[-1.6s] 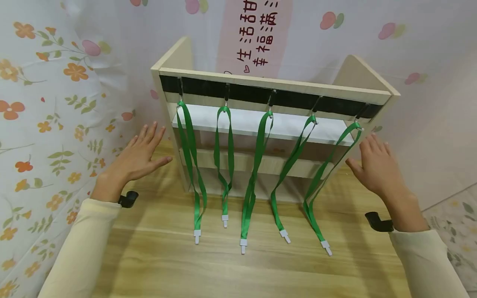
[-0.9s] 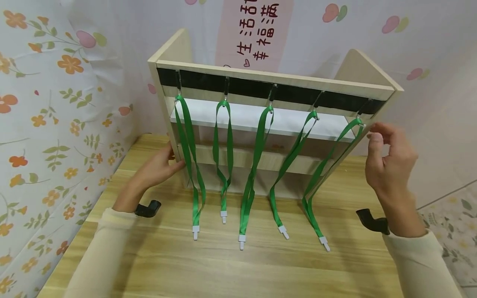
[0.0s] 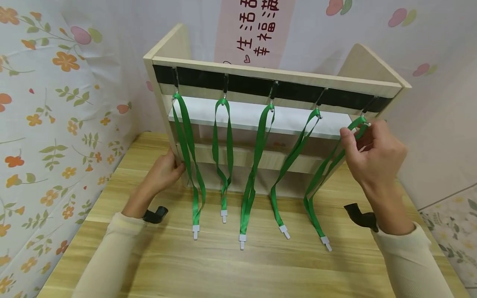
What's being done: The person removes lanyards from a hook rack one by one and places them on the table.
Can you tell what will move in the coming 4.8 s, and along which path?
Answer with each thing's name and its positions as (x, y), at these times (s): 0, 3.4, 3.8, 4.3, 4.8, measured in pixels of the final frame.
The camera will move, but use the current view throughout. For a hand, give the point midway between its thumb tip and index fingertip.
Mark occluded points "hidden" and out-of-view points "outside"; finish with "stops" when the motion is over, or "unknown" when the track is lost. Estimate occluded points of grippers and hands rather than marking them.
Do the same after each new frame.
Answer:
green lanyard with white clip: (317, 178) (387, 190) (370, 210) (357, 214) (353, 214)
right hand: (358, 130) (442, 157) (410, 175) (373, 197) (362, 200)

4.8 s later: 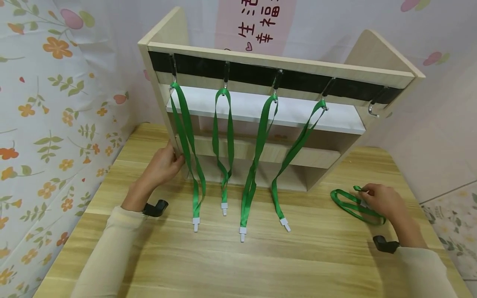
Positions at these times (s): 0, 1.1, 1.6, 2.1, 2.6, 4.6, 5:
green lanyard with white clip: (356, 209) (367, 205) stops
green lanyard with white clip: (290, 157) (290, 157) (290, 157) (289, 157) (304, 161) (404, 164) (391, 177)
right hand: (365, 194) (363, 149) (322, 128) (317, 122) (340, 115) (455, 138) (436, 157)

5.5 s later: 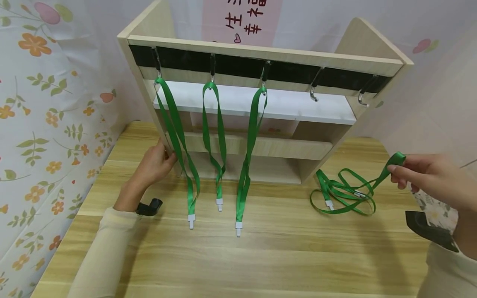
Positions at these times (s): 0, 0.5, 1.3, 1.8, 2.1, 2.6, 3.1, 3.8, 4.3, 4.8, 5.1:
green lanyard with white clip: (354, 199) (332, 199) (329, 201) stops
green lanyard with white clip: (248, 156) (248, 156) (248, 156) (248, 156) (248, 156) (248, 156) (247, 156) (266, 156) (321, 135) (333, 152) (319, 169)
right hand: (395, 173) (360, 189) (334, 193) (331, 178) (322, 162) (284, 123) (252, 111) (284, 111) (354, 96) (357, 120) (336, 142)

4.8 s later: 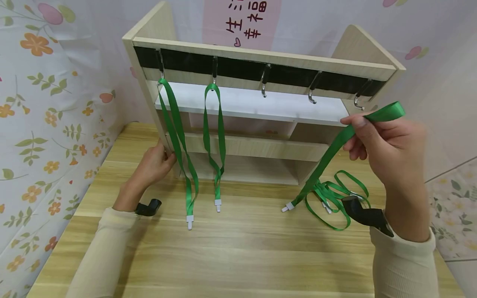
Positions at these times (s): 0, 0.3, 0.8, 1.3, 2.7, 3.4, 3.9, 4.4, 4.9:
green lanyard with white clip: (330, 153) (316, 170) (298, 179) (298, 201) (296, 209) stops
right hand: (353, 122) (333, 144) (311, 165) (309, 178) (301, 189) (272, 165) (234, 120) (207, 117) (217, 115)

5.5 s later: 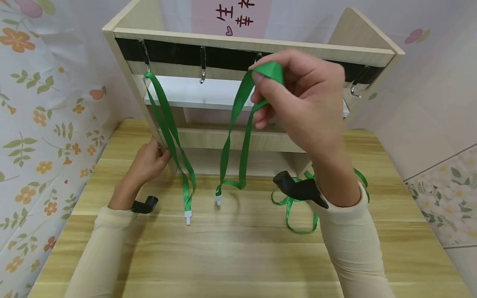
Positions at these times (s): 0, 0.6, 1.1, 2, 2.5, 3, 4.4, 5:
green lanyard with white clip: (238, 132) (267, 143) (262, 169) (246, 192) (248, 192) (248, 193) (243, 197) (243, 197)
right hand: (256, 77) (291, 89) (277, 132) (254, 178) (265, 185) (258, 192) (244, 163) (184, 130)

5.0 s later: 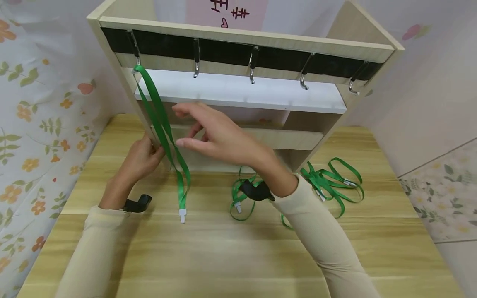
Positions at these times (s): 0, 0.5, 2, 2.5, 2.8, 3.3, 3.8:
green lanyard with white clip: (164, 137) (161, 144) hidden (193, 147) (192, 171) (202, 182) hidden
right hand: (177, 127) (149, 111) unknown

